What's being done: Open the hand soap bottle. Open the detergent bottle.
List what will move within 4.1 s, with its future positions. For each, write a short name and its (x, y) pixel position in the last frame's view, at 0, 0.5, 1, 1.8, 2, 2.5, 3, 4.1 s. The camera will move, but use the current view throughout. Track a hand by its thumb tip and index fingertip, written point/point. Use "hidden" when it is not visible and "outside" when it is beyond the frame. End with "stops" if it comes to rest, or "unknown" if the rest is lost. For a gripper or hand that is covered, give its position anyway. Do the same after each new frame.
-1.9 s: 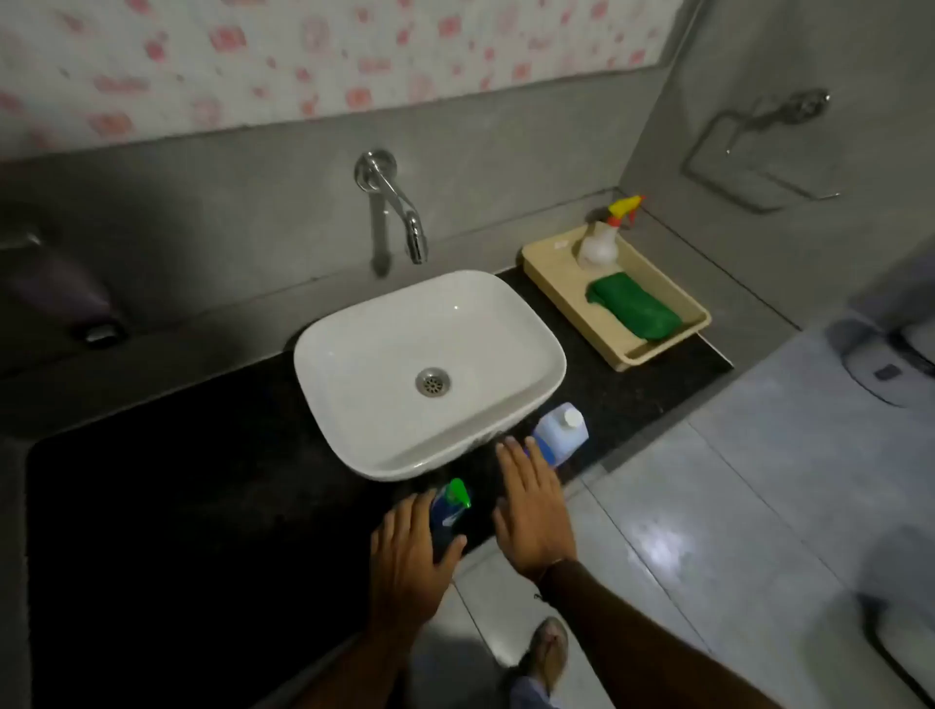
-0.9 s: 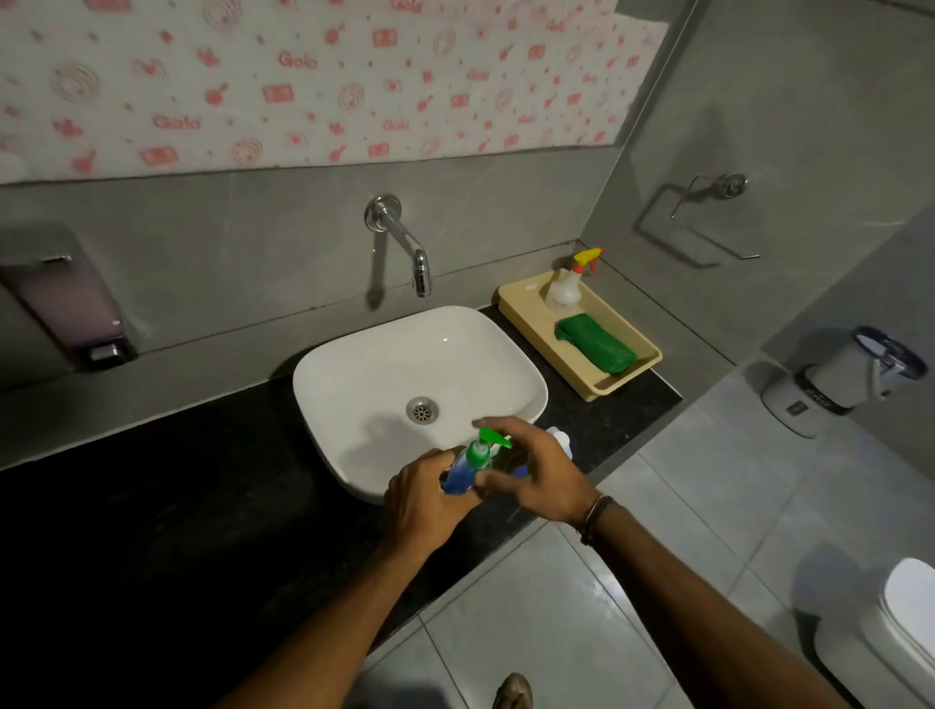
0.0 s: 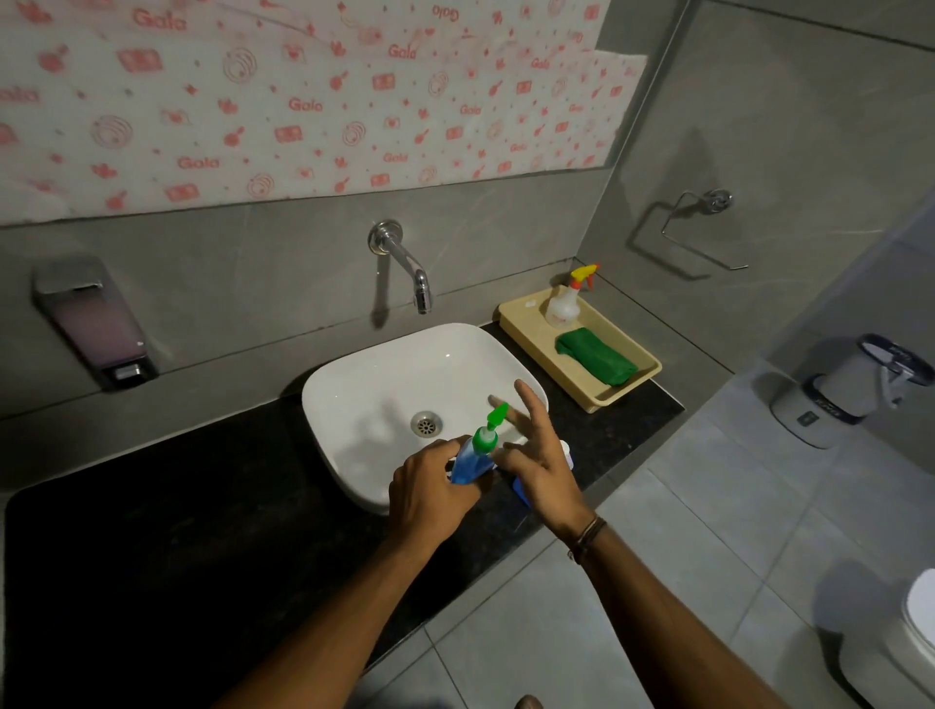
clear hand soap bottle: (470, 463) (473, 468) (460, 503) (447, 528) stops
green pump cap with tube: (489, 430) (496, 429) (556, 370) (480, 502) stops
translucent blue detergent bottle: (541, 474) (541, 474) (541, 474) (541, 474) (541, 474) (541, 474) (549, 462) (564, 440)
small white screw cap: (559, 447) (559, 447) (559, 447) (559, 447) (559, 447) (559, 447) (565, 460) (582, 416)
left hand: (485, 477)/(470, 458) (490, 480)/(473, 462) (490, 517)/(464, 485) (461, 540)/(455, 514) (454, 540)/(451, 513) (456, 564)/(435, 518) (573, 517)/(537, 471) (596, 452)/(559, 426)
right hand: (492, 454)/(512, 388) (482, 446)/(495, 426) (554, 391)/(553, 375) (474, 516)/(483, 504) (470, 514)/(479, 501) (470, 520)/(482, 498) (561, 457)/(564, 452) (587, 418)/(572, 397)

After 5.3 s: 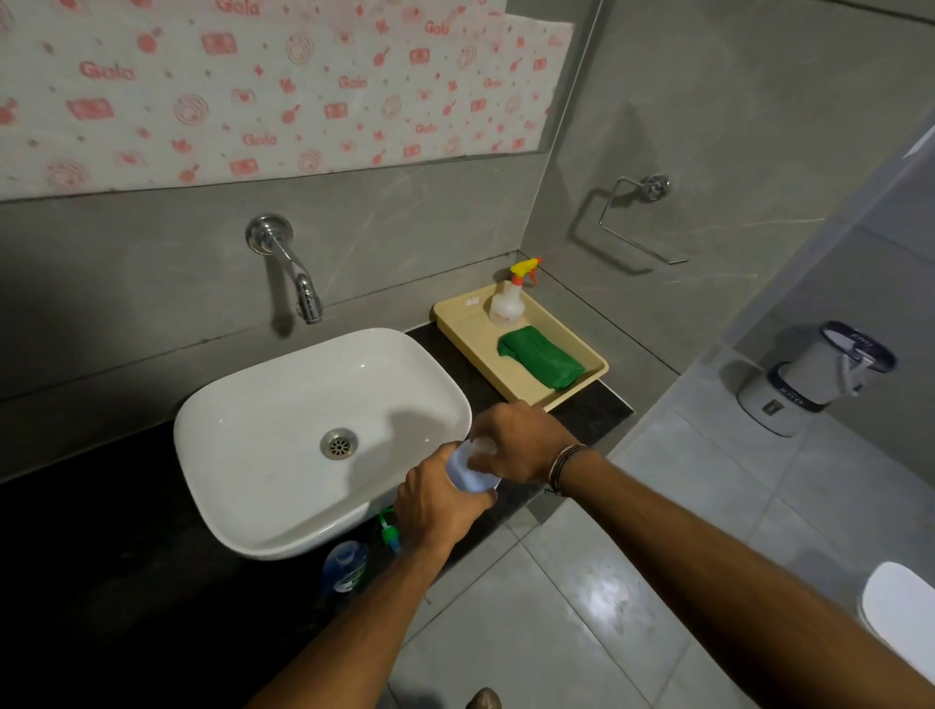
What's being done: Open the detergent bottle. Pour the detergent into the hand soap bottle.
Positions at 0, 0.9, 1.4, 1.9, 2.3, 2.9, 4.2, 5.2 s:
clear hand soap bottle: (345, 567) (345, 567) (345, 567) (345, 567) (341, 564) (180, 446) outside outside
translucent blue detergent bottle: (469, 469) (459, 490) (461, 489) (464, 487) (466, 490) (350, 355) (75, 249) (59, 246)
small white screw cap: (481, 447) (488, 465) stops
left hand: (503, 485)/(466, 447) (480, 494)/(461, 467) (483, 519)/(443, 458) (362, 602)/(323, 548) (362, 579)/(341, 548) (211, 446)/(167, 404) outside outside
right hand: (468, 459)/(466, 433) (488, 461)/(482, 456) (496, 481)/(498, 445) (431, 513)/(477, 462) (435, 498)/(473, 469) (272, 396)/(318, 304) outside outside

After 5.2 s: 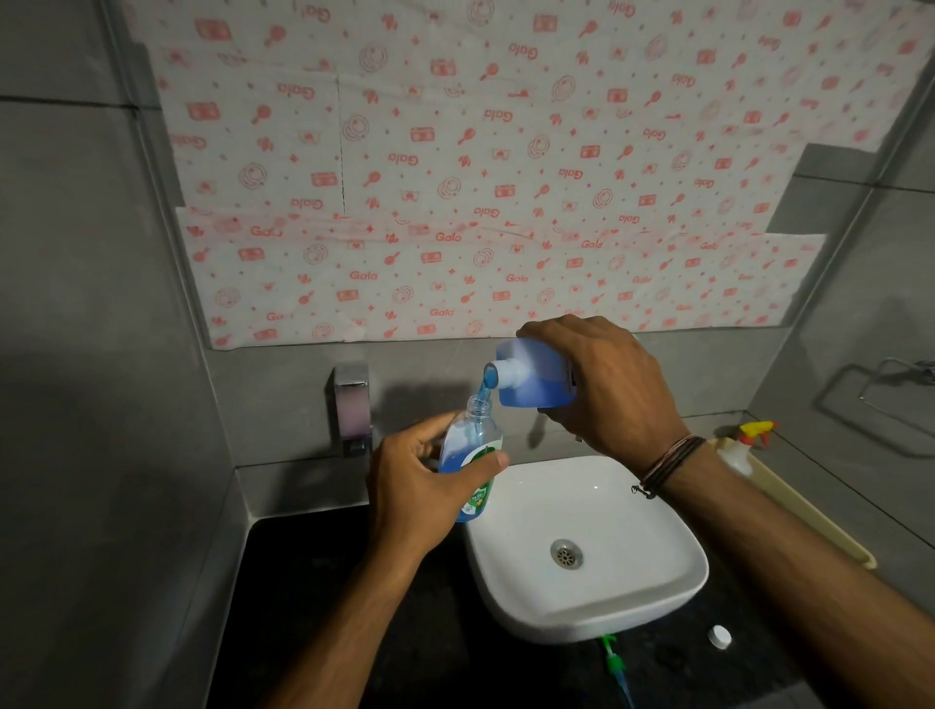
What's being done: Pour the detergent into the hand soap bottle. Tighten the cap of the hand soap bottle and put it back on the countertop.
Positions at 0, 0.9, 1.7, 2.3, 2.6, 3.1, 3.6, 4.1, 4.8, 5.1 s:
clear hand soap bottle: (470, 462) (464, 467) (461, 471) (463, 472) (465, 473) (468, 474) (472, 476) (509, 558) (572, 568) (578, 572)
translucent blue detergent bottle: (536, 373) (534, 372) (538, 372) (542, 373) (543, 373) (545, 375) (545, 385) (605, 543) (691, 632) (688, 631)
left hand: (500, 452)/(470, 417) (495, 459)/(460, 427) (491, 460)/(462, 424) (494, 463)/(464, 427) (495, 462)/(463, 427) (499, 464)/(469, 426) (504, 471)/(476, 432) (545, 573)/(522, 523) (600, 588)/(577, 540) (606, 590)/(581, 541)
right hand: (542, 395)/(528, 332) (538, 395)/(528, 331) (544, 400)/(534, 331) (546, 399)/(535, 332) (548, 398)/(535, 332) (554, 400)/(537, 335) (552, 418)/(538, 340) (575, 556)/(615, 496) (674, 633)/(715, 621) (667, 637)/(717, 625)

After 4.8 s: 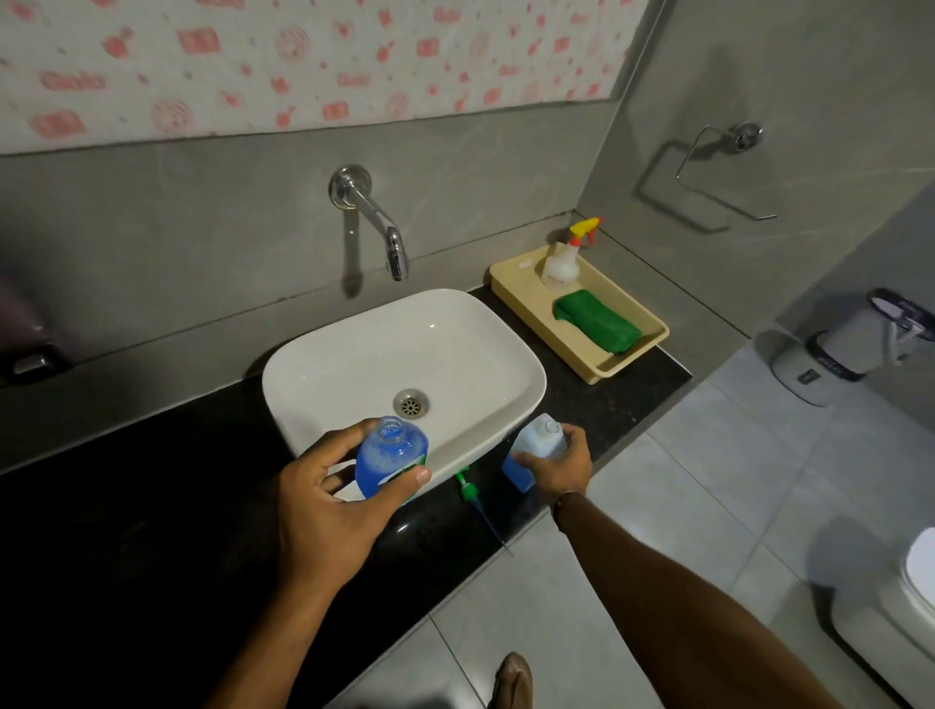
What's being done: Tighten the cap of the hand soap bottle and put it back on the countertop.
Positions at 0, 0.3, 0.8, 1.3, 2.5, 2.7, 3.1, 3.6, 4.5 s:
clear hand soap bottle: (392, 459) (401, 460) (410, 462) (396, 450) (336, 399) (341, 396) (337, 396) (326, 414) (318, 416)
green pump cap with tube: (467, 490) (467, 490) (464, 483) (506, 416) (333, 305) (313, 310) (304, 304) (318, 314) (286, 335)
left hand: (425, 481)/(391, 426) (434, 478)/(397, 425) (444, 477)/(406, 430) (432, 462)/(395, 414) (380, 398)/(340, 349) (351, 405)/(323, 345) (357, 401)/(320, 341) (374, 405)/(333, 358) (355, 411)/(310, 366)
right hand: (518, 455)/(553, 432) (512, 461)/(555, 433) (452, 486)/(465, 474) (489, 437)/(492, 420) (286, 360)/(327, 299) (272, 430)/(330, 229) (293, 392)/(346, 232) (331, 369)/(349, 240) (295, 318)/(270, 261)

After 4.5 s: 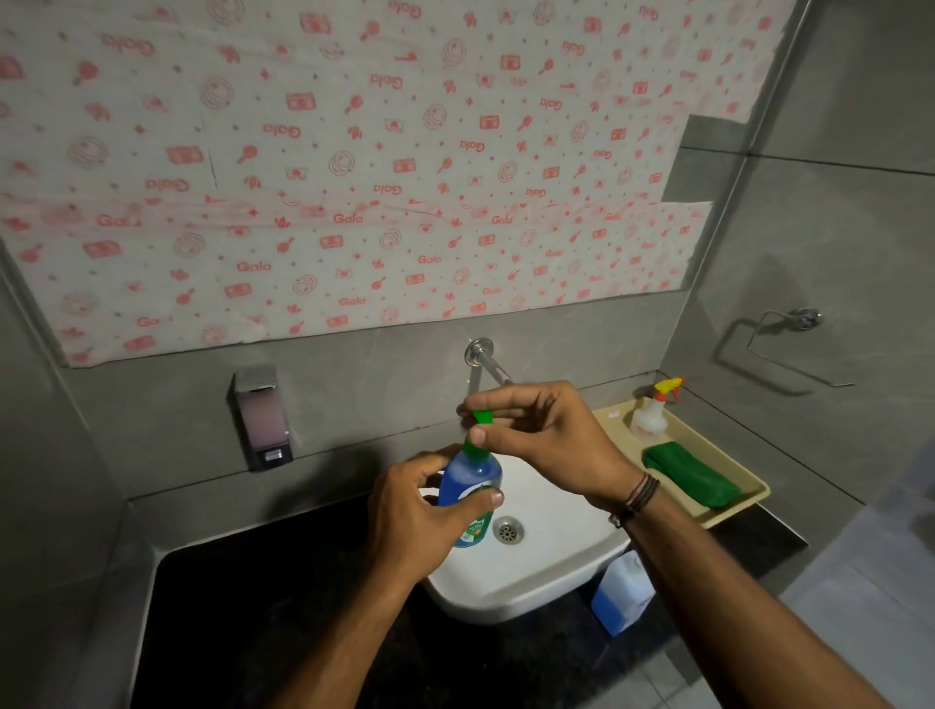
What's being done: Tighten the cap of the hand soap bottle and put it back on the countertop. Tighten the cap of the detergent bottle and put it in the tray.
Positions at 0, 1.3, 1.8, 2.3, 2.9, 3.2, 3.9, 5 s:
clear hand soap bottle: (469, 497) (376, 603) (379, 603) stops
green pump cap with tube: (479, 436) (380, 580) stops
translucent blue detergent bottle: (622, 594) (622, 594) (622, 594) (622, 594) (628, 588) (633, 583) (653, 515) (642, 499)
small white screw cap: hidden hidden hidden hidden (658, 566) (659, 568) (684, 478) hidden
left hand: (497, 492)/(470, 463) (399, 614)/(391, 590) (396, 617)/(383, 583) outside/(520, 650) (654, 613)/(606, 573) (667, 604)/(619, 568) (691, 534)/(644, 492) (680, 508)/(630, 468)
right hand: (481, 428)/(470, 400) (404, 614)/(401, 606) (402, 613)/(402, 608) (573, 706)/(568, 699) (654, 571)/(642, 556) (655, 567)/(645, 565) (688, 487)/(660, 470) (646, 459)/(661, 455)

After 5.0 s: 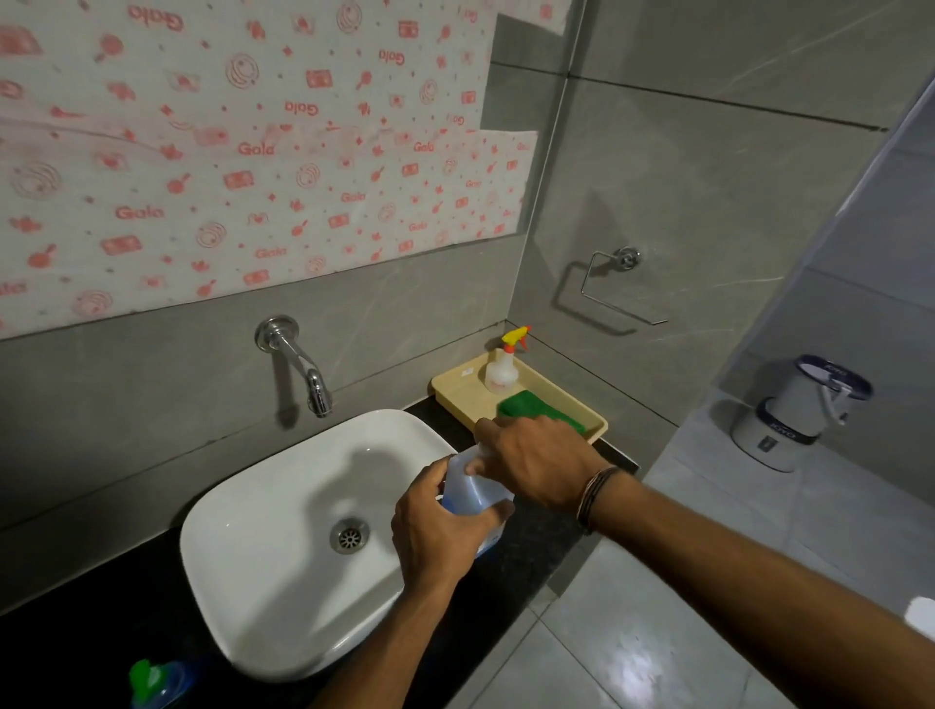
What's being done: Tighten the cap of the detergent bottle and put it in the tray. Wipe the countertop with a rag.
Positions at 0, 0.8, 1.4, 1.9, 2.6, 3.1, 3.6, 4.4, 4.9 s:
translucent blue detergent bottle: (472, 494) (490, 359) (467, 373) stops
small white screw cap: hidden (495, 343) (469, 359) stops
green rag: (538, 411) (538, 411) (538, 411) (538, 411) (536, 408) (528, 469) (527, 536) (496, 582) (472, 613)
left hand: (509, 501)/(457, 460) (517, 364)/(482, 353) (488, 375)/(454, 370) (515, 400)/(494, 377) (523, 426)/(496, 407) (487, 501)/(482, 470) (479, 508)/(484, 474) (423, 568)/(439, 538) (376, 613)/(397, 573)
right hand: (462, 460)/(485, 445) (499, 381)/(495, 366) (478, 383)/(473, 377) (514, 411)/(516, 388) (526, 399)/(523, 390) (540, 484)/(536, 447) (492, 539)/(499, 511) (474, 588)/(471, 554) (444, 622)/(444, 582)

